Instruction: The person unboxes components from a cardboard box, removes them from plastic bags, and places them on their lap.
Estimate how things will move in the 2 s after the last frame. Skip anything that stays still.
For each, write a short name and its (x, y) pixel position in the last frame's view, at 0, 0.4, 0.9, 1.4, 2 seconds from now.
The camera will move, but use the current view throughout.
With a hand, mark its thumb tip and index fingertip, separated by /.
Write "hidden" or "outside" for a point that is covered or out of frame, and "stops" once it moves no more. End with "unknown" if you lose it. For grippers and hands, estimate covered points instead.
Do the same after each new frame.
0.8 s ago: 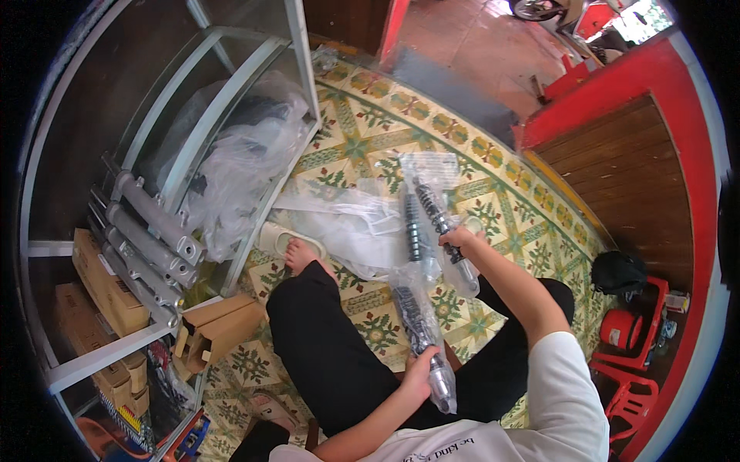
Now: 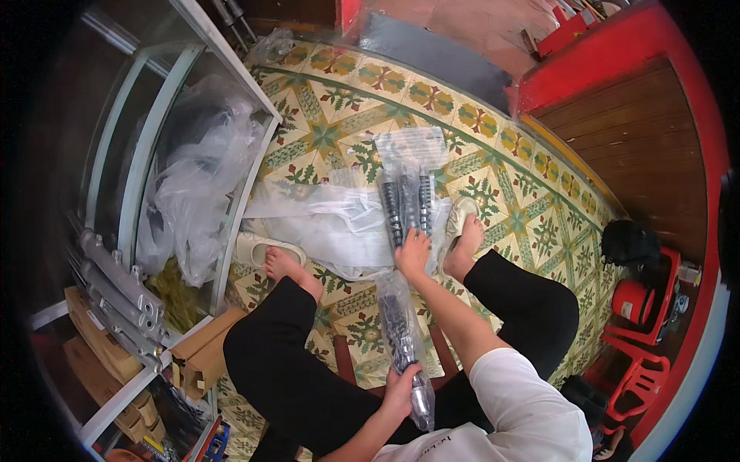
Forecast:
left hand: (421, 365)/(415, 360) (418, 362)/(414, 356) (416, 354)/(416, 350) (422, 356)/(433, 353) (415, 364)/(432, 363)
right hand: (399, 249)/(416, 231) (400, 264)/(413, 237) (368, 233)/(371, 216) (416, 396)/(445, 359) (438, 435)/(444, 404)

